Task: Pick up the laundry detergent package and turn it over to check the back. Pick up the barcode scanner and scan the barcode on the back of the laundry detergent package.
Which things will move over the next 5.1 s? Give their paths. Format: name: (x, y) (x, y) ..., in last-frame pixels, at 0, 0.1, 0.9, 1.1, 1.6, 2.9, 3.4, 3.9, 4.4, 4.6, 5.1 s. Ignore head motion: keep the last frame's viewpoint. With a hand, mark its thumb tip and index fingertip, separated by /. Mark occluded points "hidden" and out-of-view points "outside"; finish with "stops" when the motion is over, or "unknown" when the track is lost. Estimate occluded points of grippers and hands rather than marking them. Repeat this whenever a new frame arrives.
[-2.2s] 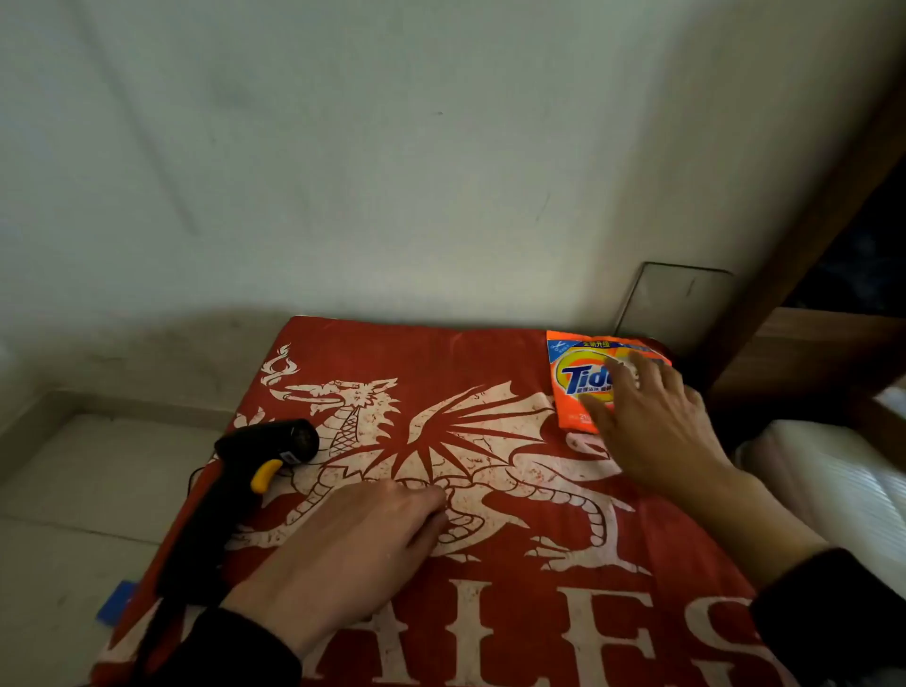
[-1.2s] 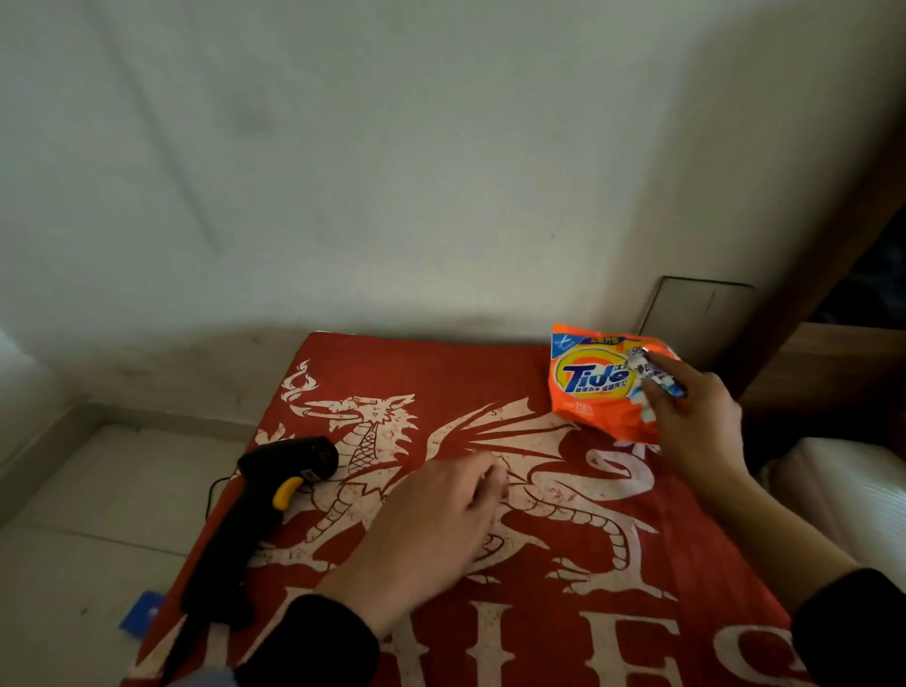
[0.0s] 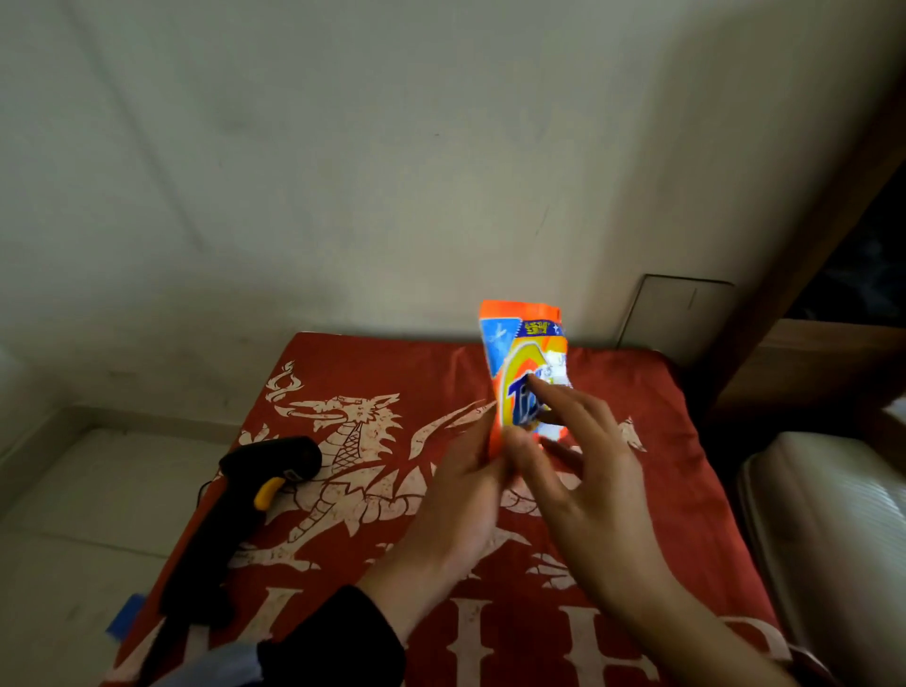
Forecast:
orange Tide detergent packet: (528, 380) (539, 381) (523, 440) (527, 450) (545, 447) (490, 423) (489, 428) (529, 412) (528, 412) (537, 409) (576, 369)
black barcode scanner with yellow trigger: (241, 507) (241, 507) (241, 507) (241, 507) (241, 507) (241, 507) (241, 507) (236, 508) (293, 485) (339, 475) (443, 487)
left hand: (523, 433)/(554, 414) (541, 467)/(566, 402) (472, 391)/(499, 407) (480, 392)/(485, 403) (529, 467)/(521, 452) (479, 460)/(441, 406) (416, 465)/(405, 482) (252, 521)/(209, 493) (311, 514)/(294, 496) (377, 501)/(372, 480) (485, 491)/(479, 505)
right hand: (511, 438)/(527, 379) (510, 445)/(530, 380) (559, 412)/(539, 405) (556, 405)/(537, 393) (583, 381)/(556, 390) (525, 443)/(504, 426) (520, 449)/(499, 443) (545, 426)/(530, 414) (541, 427)/(529, 413) (548, 422)/(539, 411) (586, 392)/(561, 383)

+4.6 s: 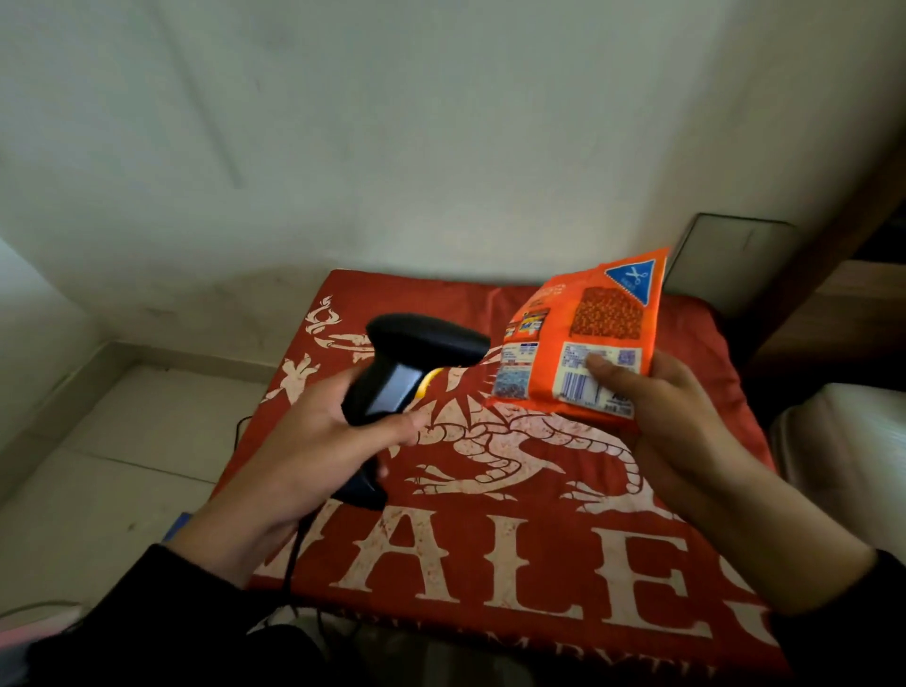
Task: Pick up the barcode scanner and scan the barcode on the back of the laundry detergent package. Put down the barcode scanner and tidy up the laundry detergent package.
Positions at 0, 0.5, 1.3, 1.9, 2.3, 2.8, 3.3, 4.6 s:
orange Tide detergent packet: (583, 341) (629, 299) (618, 312) (587, 326) (585, 333) (572, 329) (535, 342) (528, 358)
black barcode scanner with yellow trigger: (392, 390) (493, 404) (314, 399) (284, 432) stops
left hand: (429, 415)/(423, 397) (535, 410)/(527, 424) (336, 377)/(333, 360) (306, 398)/(310, 411) (304, 416)/(263, 419) (440, 358)/(452, 397) (479, 339)/(511, 346) (508, 393)/(503, 361)
right hand: (593, 355)/(585, 343) (637, 323)/(613, 313) (646, 314)/(623, 316) (620, 327)/(602, 331) (620, 330)/(600, 332) (612, 336)/(591, 331) (590, 355)/(557, 348) (609, 325)/(566, 327)

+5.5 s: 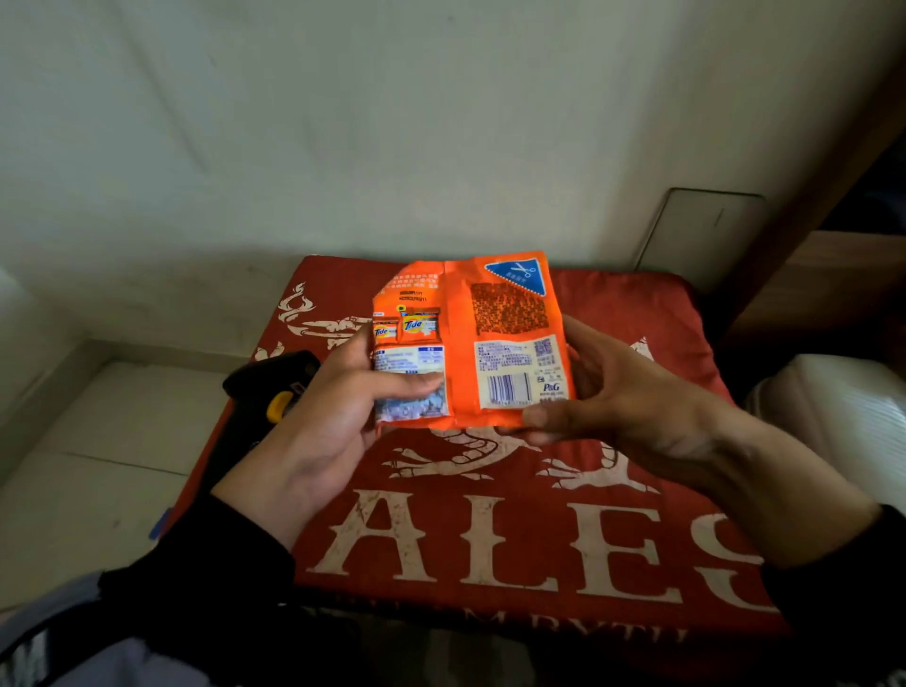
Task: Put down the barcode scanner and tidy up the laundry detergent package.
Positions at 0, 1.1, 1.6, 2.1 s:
orange Tide detergent packet: (469, 343) (499, 415) (497, 421) (490, 424)
left hand: (441, 394)/(440, 344) (462, 410)/(448, 362) (450, 396)/(450, 364) (450, 401)/(449, 357)
right hand: (525, 428)/(504, 334) (531, 421)/(530, 394) (526, 434)/(536, 372) (534, 431)/(534, 333)

